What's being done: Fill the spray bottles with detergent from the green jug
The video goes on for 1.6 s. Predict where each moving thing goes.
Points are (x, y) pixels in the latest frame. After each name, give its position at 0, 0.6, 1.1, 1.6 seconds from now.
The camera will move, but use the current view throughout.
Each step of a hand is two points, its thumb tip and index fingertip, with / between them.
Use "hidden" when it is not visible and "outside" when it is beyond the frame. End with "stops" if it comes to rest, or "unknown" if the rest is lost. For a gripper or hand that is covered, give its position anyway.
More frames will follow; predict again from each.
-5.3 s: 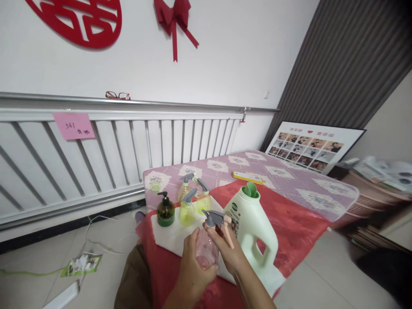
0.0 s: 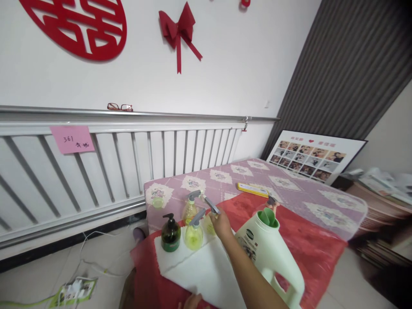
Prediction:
yellow spray bottle with grey trigger: (210, 221) (225, 230) (216, 278) (212, 280)
right hand: (208, 209)/(210, 205) (230, 232)/(229, 220) (220, 273)/(215, 258) (216, 274)/(215, 261)

